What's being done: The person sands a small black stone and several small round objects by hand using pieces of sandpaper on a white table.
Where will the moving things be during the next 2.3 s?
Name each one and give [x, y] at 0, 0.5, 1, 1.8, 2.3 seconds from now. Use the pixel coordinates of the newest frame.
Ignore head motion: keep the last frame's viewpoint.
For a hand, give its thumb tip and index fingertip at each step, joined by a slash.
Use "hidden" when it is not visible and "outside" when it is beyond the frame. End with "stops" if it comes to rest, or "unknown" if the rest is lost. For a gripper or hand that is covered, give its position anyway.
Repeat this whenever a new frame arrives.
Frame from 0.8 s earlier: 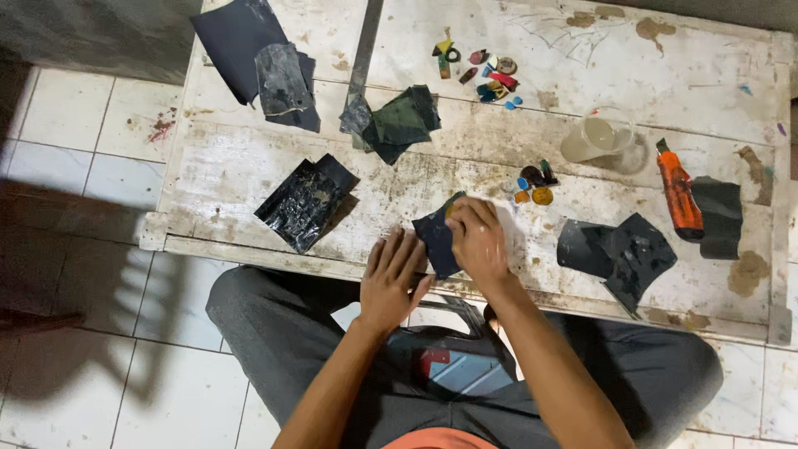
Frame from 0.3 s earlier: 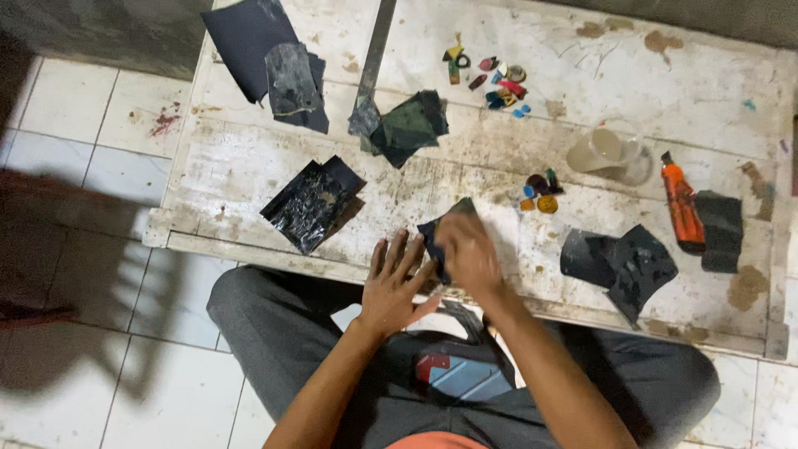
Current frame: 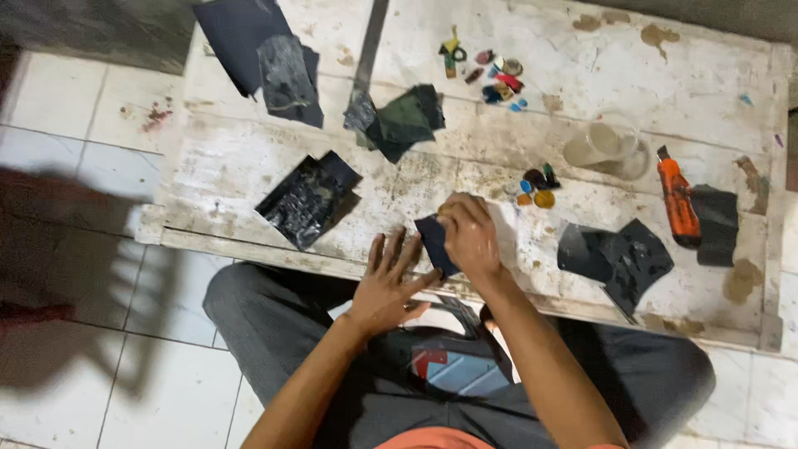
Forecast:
small round amber piece: [466, 217] [472, 217] [471, 216] [462, 245] [473, 244]
right hand: [434, 217]/[439, 223] [464, 221]/[472, 229] [462, 217]/[468, 224] [454, 256]/[461, 262] [465, 252]/[467, 256]

